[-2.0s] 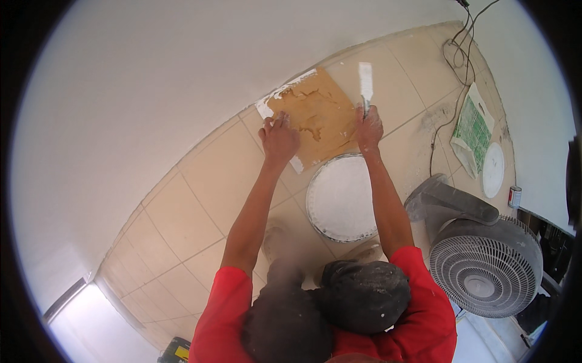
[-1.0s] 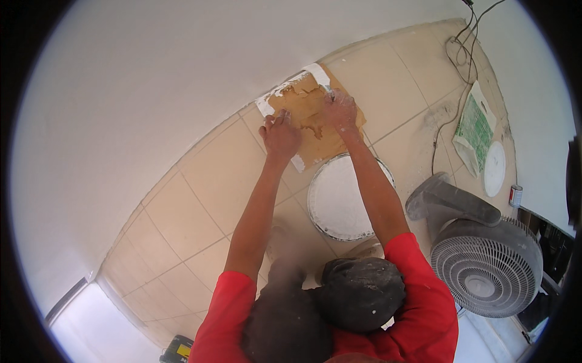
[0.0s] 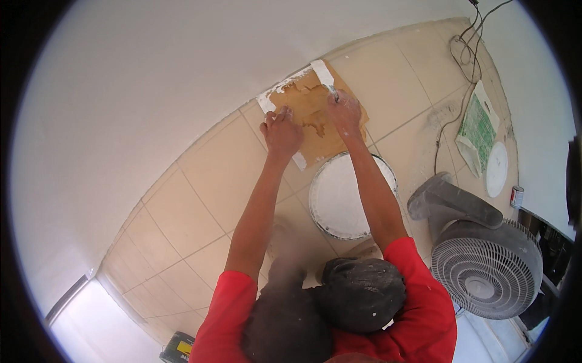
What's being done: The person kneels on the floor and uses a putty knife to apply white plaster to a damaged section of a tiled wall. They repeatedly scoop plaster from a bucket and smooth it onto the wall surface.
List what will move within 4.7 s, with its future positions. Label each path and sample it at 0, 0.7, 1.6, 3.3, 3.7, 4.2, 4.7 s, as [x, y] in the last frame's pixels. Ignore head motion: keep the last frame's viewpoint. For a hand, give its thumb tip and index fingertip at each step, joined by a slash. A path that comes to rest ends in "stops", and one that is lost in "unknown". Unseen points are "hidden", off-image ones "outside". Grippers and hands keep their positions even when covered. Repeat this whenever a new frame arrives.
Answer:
paintbrush coated in white paint: [327, 82] [371, 89] [313, 89] [319, 86] [312, 76] [282, 80] [286, 89]
left hand: [295, 127]/[288, 111] [298, 128]/[290, 110] [297, 128]/[290, 109] [291, 164]/[291, 160] [326, 334]/[308, 295] [347, 253]/[327, 228] [342, 264]/[330, 253]
right hand: [329, 96]/[332, 99] [364, 107]/[371, 104] [317, 101]/[321, 101] [342, 100]/[346, 112] [357, 116]/[348, 126] [320, 117]/[312, 121] [333, 124]/[320, 119]

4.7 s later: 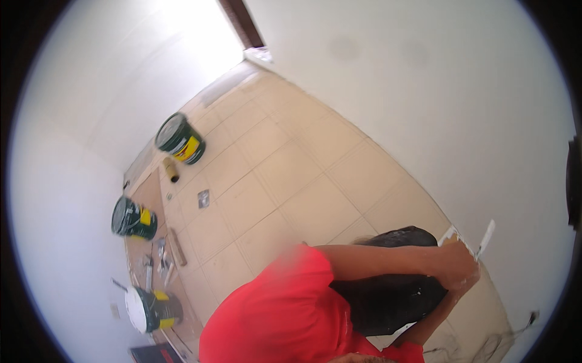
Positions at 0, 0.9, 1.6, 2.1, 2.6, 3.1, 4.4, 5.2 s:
paintbrush coated in white paint: [485, 241] [473, 306] [474, 330] [473, 341] [444, 279] [430, 264] [406, 266] [406, 266]
left hand: [461, 282]/[460, 276] outside outside outside [435, 268]/[430, 264] [412, 271]/[411, 268] [421, 225]/[419, 221] [420, 258]/[421, 256]
right hand: [474, 266]/[472, 261] [457, 321]/[456, 320] [457, 335]/[456, 331] [458, 346]/[459, 339] [438, 283]/[436, 279] [418, 272]/[419, 271] [382, 313]/[382, 312] [346, 316]/[344, 316]

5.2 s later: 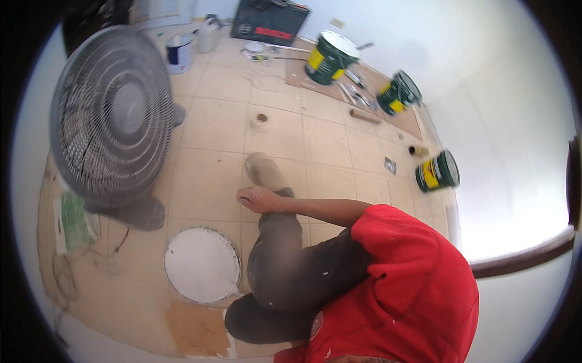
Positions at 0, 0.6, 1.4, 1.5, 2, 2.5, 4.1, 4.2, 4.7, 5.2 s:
metal putty knife with black handle: [368, 103] [368, 103] [368, 103] [368, 103] [373, 99] [339, 81] [148, 257] [148, 257] [146, 262] [149, 250]
left hand: [222, 302]/[221, 305] [221, 272]/[220, 276] [295, 321]/[299, 326] [309, 331]/[312, 333] [320, 320]/[321, 322] [302, 301]/[301, 313] [312, 301]/[312, 304] [307, 301]/[306, 301] [256, 267]/[251, 263] [250, 267]/[246, 262]
right hand: [243, 204]/[243, 202] [332, 173]/[332, 173] [348, 101]/[346, 94] [349, 103]/[347, 94] [371, 91]/[371, 86] [345, 74]/[345, 70] [155, 248]/[158, 235] [155, 245]/[157, 233] [155, 252]/[156, 243] [158, 241]/[160, 234]

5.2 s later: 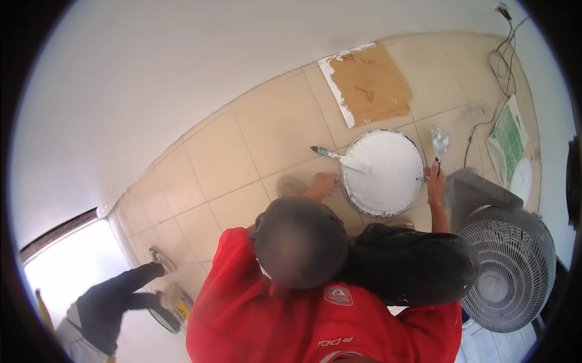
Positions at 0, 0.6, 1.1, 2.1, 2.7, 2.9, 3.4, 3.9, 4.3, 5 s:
round lid tray of white paint: [383, 172] [354, 165] [261, 162] [250, 160] stops
metal putty knife with black handle: [439, 150] [419, 127] [293, 111] [426, 78] [426, 49] [429, 48] [425, 41] [425, 45] [430, 44] [421, 44]
left hand: [338, 175]/[342, 177] [305, 187]/[307, 185] [220, 186]/[227, 186] [331, 132]/[326, 134] [303, 107]/[302, 115] [307, 108]/[305, 115] stops
right hand: [434, 164]/[431, 167] [415, 148]/[409, 151] [295, 127]/[304, 134] [435, 83]/[437, 85] [436, 47]/[439, 55] [438, 42]/[440, 50] [436, 35]/[438, 43] [434, 37]/[437, 44] [442, 40]/[442, 48] [434, 40]/[436, 46]

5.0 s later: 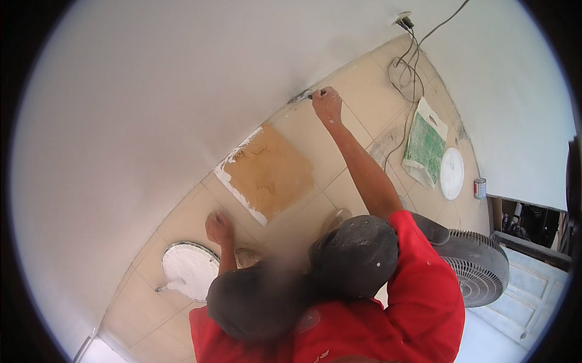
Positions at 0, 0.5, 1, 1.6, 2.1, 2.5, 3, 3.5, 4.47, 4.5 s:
metal putty knife with black handle: [306, 95] [308, 95] [317, 85] [322, 86] [321, 83] [325, 85] [318, 84] [330, 78] [304, 99] [301, 98]
right hand: [319, 90]/[323, 94] [316, 88]/[320, 92] [332, 77]/[333, 83] [334, 77]/[335, 82] [335, 80]/[336, 84] [342, 82]/[341, 88] [335, 77]/[336, 81] [346, 73]/[348, 78] [314, 91]/[317, 96] [315, 90]/[317, 95]

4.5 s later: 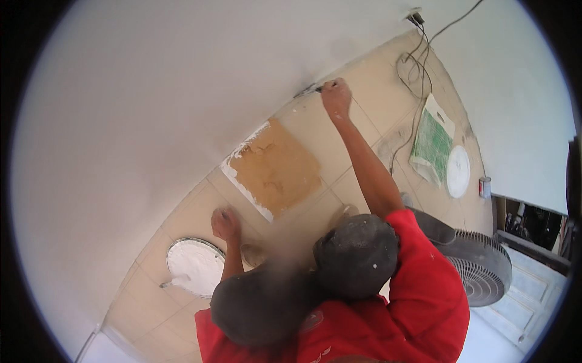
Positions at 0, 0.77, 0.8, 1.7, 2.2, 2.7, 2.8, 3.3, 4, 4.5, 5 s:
metal putty knife with black handle: [312, 89] [298, 96] [297, 95] [332, 73] [328, 72] [337, 70] [333, 67] [343, 64] [342, 62] [350, 85] [364, 74]
right hand: [326, 81]/[329, 86] [315, 90]/[316, 94] [315, 90]/[316, 94] [349, 64]/[351, 67] [344, 62]/[347, 64] [347, 57]/[352, 60] [348, 57]/[352, 60] [358, 55]/[361, 59] [357, 55]/[360, 58] [356, 93]/[355, 100] [371, 72]/[373, 80]

